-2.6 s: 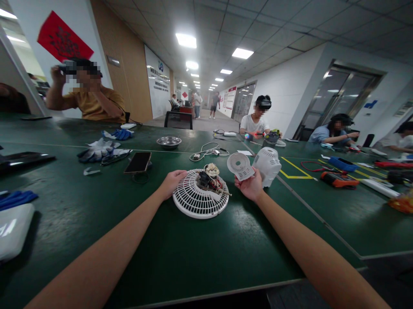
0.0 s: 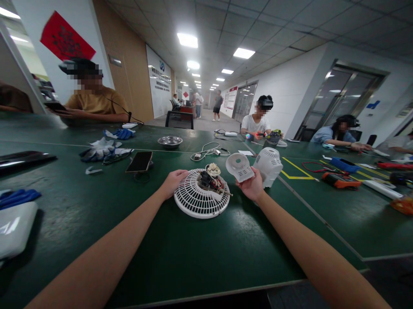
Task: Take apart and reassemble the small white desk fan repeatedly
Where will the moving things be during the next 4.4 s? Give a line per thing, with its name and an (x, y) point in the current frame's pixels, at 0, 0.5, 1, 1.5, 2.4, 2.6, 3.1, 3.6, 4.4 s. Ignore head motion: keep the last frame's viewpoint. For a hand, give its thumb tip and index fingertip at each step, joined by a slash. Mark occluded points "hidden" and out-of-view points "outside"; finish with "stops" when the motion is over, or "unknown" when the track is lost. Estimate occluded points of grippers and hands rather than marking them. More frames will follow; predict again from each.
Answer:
white fan grille with motor: (202, 193) (202, 193) (202, 193) (202, 193) (203, 197) (202, 198) (201, 206) (201, 206) (207, 204)
white vented motor cover: (240, 167) (241, 167) (242, 168) (243, 168) (214, 171) (212, 175) stops
left hand: (189, 172)/(190, 172) (189, 172)/(190, 172) (189, 172)/(190, 172) (190, 172)/(190, 172) (196, 178)/(201, 168) (201, 185)/(203, 169) (207, 193)/(205, 176) (206, 193)/(205, 177) (206, 198)/(204, 160)
right hand: (251, 167)/(243, 167) (252, 168)/(244, 167) (253, 168)/(244, 167) (254, 168)/(245, 167) (221, 183)/(227, 161) (220, 185)/(223, 163) (219, 193)/(220, 167) (218, 193)/(221, 166) (218, 197)/(219, 166)

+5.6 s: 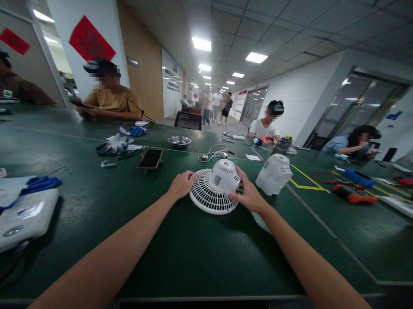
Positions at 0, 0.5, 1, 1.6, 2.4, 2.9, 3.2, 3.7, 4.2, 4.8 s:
white fan grille with motor: (212, 194) (217, 178) (212, 184) (205, 181) stops
white vented motor cover: (225, 177) (229, 177) (241, 179) (253, 180) (253, 180) (253, 180) (253, 180) (253, 180) (270, 183) hidden
stack of white motor covers: (274, 174) (274, 174) (274, 174) (277, 174) (270, 169) (276, 167) (274, 158) (269, 162) (281, 169) (277, 176)
left hand: (197, 173)/(196, 174) (197, 168)/(199, 166) (201, 174)/(199, 174) (196, 173)/(194, 173) stops
right hand: (233, 190)/(238, 166) (235, 179)/(228, 179) unknown

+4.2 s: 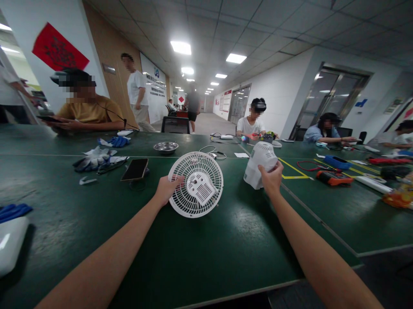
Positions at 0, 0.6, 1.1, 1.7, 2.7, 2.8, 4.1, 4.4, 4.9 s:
white fan grille with motor: (196, 185) (196, 185) (196, 185) (196, 184) (200, 184) (201, 191) (200, 197) (200, 198) (200, 202)
white vented motor cover: hidden (267, 157) (264, 152) (228, 176) hidden hidden (228, 171) (216, 168) (207, 178)
stack of white motor covers: (261, 164) (254, 172) stops
left hand: (184, 177)/(183, 178) (184, 177)/(183, 178) (184, 177)/(183, 178) (184, 176)/(183, 177) (168, 167)/(179, 178) (170, 167)/(180, 182) (184, 177)/(184, 181) (184, 177)/(184, 180) (190, 181)/(191, 174)
right hand: (259, 166)/(275, 161) (263, 165)/(278, 158) (258, 165)/(276, 156) (230, 179)/(236, 173) (218, 186)/(222, 178) (217, 190)/(223, 179) (238, 171)/(234, 174) (226, 175)/(229, 167) (214, 193)/(218, 169)

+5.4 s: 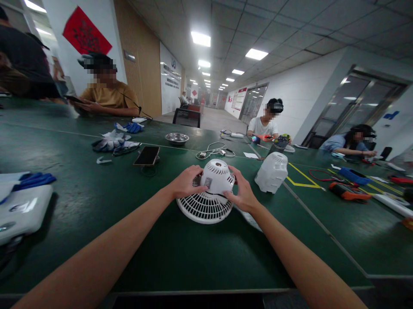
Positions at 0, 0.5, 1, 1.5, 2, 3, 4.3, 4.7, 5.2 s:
white fan grille with motor: (205, 203) (204, 203) (204, 204) (204, 204) (204, 204) (208, 202) (210, 200) (210, 194) (208, 193)
left hand: (207, 188)/(207, 177) (209, 189)/(208, 176) (209, 192)/(209, 175) (209, 194)/(210, 172) (210, 194)/(210, 173) (212, 198)/(214, 164) (214, 192)/(213, 161) (204, 176)/(207, 165) (195, 171)/(196, 169)

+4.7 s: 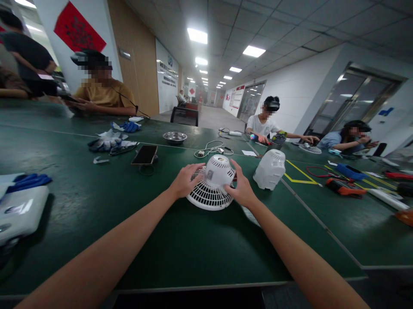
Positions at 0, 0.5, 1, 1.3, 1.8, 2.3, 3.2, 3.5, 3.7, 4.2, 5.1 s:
white fan grille with motor: (209, 192) (207, 191) (207, 191) (207, 191) (216, 176) (213, 176) (214, 177) (213, 176) (214, 177) (208, 172) (209, 172)
white vented motor cover: (219, 173) (219, 172) (219, 172) (220, 173) (234, 162) (223, 174) (228, 179) (234, 178) (250, 170) (247, 179) (247, 179)
stack of white motor covers: (269, 169) (269, 169) (269, 169) (269, 169) (269, 169) (269, 169) (269, 169) (269, 169) (269, 169) (269, 169) (267, 159)
left hand: (203, 174)/(205, 163) (194, 170)/(195, 168) (193, 170)/(194, 168) (193, 170)/(194, 168) (188, 162)/(194, 160) (200, 175)/(198, 175) (201, 177)/(198, 179) (201, 178)/(198, 179) (200, 179)/(198, 178) (197, 176)/(194, 175) (196, 176)/(194, 175)
right hand: (225, 186)/(231, 160) (221, 190)/(230, 163) (221, 189)/(230, 164) (221, 189)/(230, 164) (235, 174)/(237, 165) (230, 175)/(222, 175) (233, 178)/(234, 173) (237, 172)/(239, 170) (243, 175)/(253, 165) (257, 171)/(262, 161) (259, 167)/(273, 162)

